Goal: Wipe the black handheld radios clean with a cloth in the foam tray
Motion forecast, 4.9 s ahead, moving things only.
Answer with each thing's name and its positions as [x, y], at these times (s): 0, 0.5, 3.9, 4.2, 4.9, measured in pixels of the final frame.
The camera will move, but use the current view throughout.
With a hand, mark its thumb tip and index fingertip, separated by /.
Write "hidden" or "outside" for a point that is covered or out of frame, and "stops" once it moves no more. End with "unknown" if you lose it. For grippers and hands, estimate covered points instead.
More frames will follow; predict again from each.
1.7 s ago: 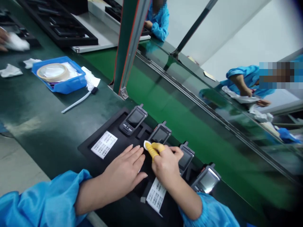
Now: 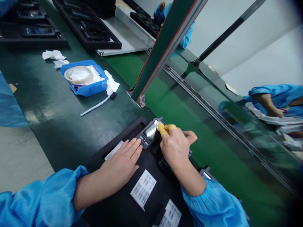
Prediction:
black foam tray with face-up radios: [160, 186] [160, 186] [219, 112] [228, 116] [230, 122]
small white wiping cloth: [158, 125] [149, 139] outside stops
left hand: [137, 163]/[143, 149] [137, 162]/[142, 148] [273, 171]/[277, 163] outside outside
right hand: [168, 134]/[162, 137] [157, 146]/[152, 146] unknown

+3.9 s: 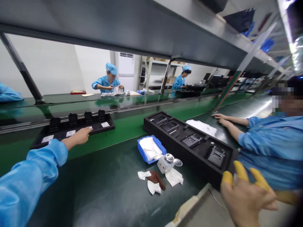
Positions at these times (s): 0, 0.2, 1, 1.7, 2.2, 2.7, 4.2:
black foam tray with face-up radios: [73, 131] [82, 127] [73, 145] stops
black foam tray with face-down radios: [187, 142] [188, 141] [188, 139] [183, 142] [114, 158] outside outside
black handheld radio: [216, 156] [216, 156] [216, 156] [216, 156] [216, 156] [216, 156] [109, 188]
black handheld radio: [191, 141] [191, 141] [191, 141] [191, 141] [191, 141] [191, 141] [79, 206]
left hand: [94, 135]/[94, 130] [113, 127]/[113, 123] [150, 116]/[149, 115] [138, 107]/[137, 108] [27, 158]/[21, 154] outside [28, 226]/[45, 210]
right hand: [223, 173]/[233, 164] [229, 158]/[241, 164] [229, 160]/[231, 160] [225, 160]/[223, 165] [164, 160]/[166, 152] [101, 196]/[108, 185] [73, 212]/[82, 190]

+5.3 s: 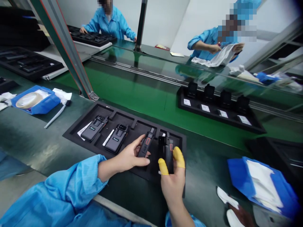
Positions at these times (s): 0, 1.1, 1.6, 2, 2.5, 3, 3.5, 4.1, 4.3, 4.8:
black handheld radio: [167, 153] [165, 152] [164, 152] [167, 154] [167, 156] [173, 154] [177, 151] [179, 148] stops
black handheld radio: [146, 145] [138, 146] [137, 145] [139, 147] [146, 151] [145, 144] [149, 134] [147, 127] [147, 126] [147, 116]
left hand: [151, 159]/[147, 136] [137, 132]/[150, 143] [136, 131]/[150, 141] [135, 132]/[149, 144] [142, 157]/[143, 141] [144, 152]/[145, 136] [149, 132]/[151, 126] [150, 123]/[148, 119] [148, 122]/[146, 114] [150, 118]/[155, 111]
right hand: [163, 158]/[175, 148] [177, 155]/[167, 150] [177, 155]/[167, 151] [177, 156]/[167, 152] [180, 162]/[175, 150] [190, 166]/[184, 160] [201, 167]/[192, 160] [199, 163]/[193, 160] [197, 162]/[192, 161] [195, 159]/[191, 159]

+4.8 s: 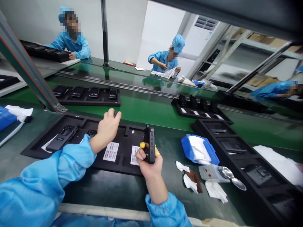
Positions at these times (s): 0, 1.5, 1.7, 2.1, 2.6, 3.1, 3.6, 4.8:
small white wiping cloth: [190, 183] [154, 166] [128, 161] [129, 163] [158, 153] [159, 153] [160, 154] [157, 150]
black handheld radio: [151, 144] hidden [133, 152] [134, 152] [131, 148] [140, 146] [142, 145] [137, 135]
black handheld radio: [114, 120] [117, 132] [117, 132] [117, 132] [117, 132] [117, 132] [117, 132] [115, 127]
right hand: [151, 145]/[147, 145] [163, 181]/[155, 167] [140, 174]/[126, 165] [141, 174]/[126, 168] [164, 157]/[161, 151] [164, 156]/[160, 150] [166, 156]/[163, 151] [163, 152]/[160, 147]

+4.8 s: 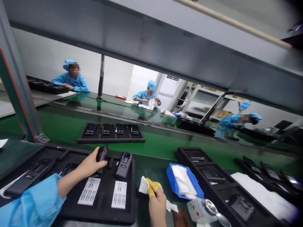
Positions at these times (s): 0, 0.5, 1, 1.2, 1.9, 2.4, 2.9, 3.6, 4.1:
small white wiping cloth: [144, 185] [143, 190] [97, 188] [90, 191] [125, 176] [122, 184] [96, 206] [102, 200] [169, 213]
black handheld radio: [101, 158] [97, 178] [102, 178] [100, 174] [89, 172] [102, 182] [104, 185] [105, 182] [101, 184]
left hand: [106, 161]/[103, 149] [99, 197]/[97, 162] [96, 209]/[99, 167] [97, 202]/[99, 164] [89, 172]/[97, 164] [99, 210]/[103, 166] [97, 218]/[104, 167] [98, 217]/[104, 168] [95, 208]/[103, 166]
right hand: [150, 187]/[147, 181] [145, 193]/[145, 187] [101, 193]/[93, 183] [102, 194]/[87, 183] [127, 181]/[124, 174] [124, 191]/[120, 182] [106, 209]/[93, 197] [110, 206]/[98, 198] [173, 226]/[171, 221]

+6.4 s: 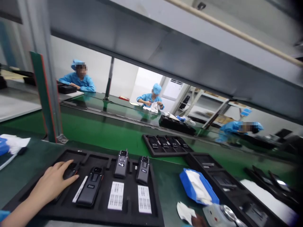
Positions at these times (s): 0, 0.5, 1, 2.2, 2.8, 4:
black handheld radio: [90, 187] [90, 187] [90, 187] [114, 188] [122, 195] [134, 184]
black handheld radio: [68, 173] [58, 182] [53, 172] [79, 172] [95, 184] [101, 182]
left hand: [73, 172]/[70, 161] [70, 174]/[63, 162] [64, 162]/[70, 162] [80, 167]/[81, 162] [95, 172]/[100, 172] [97, 196]/[102, 164]

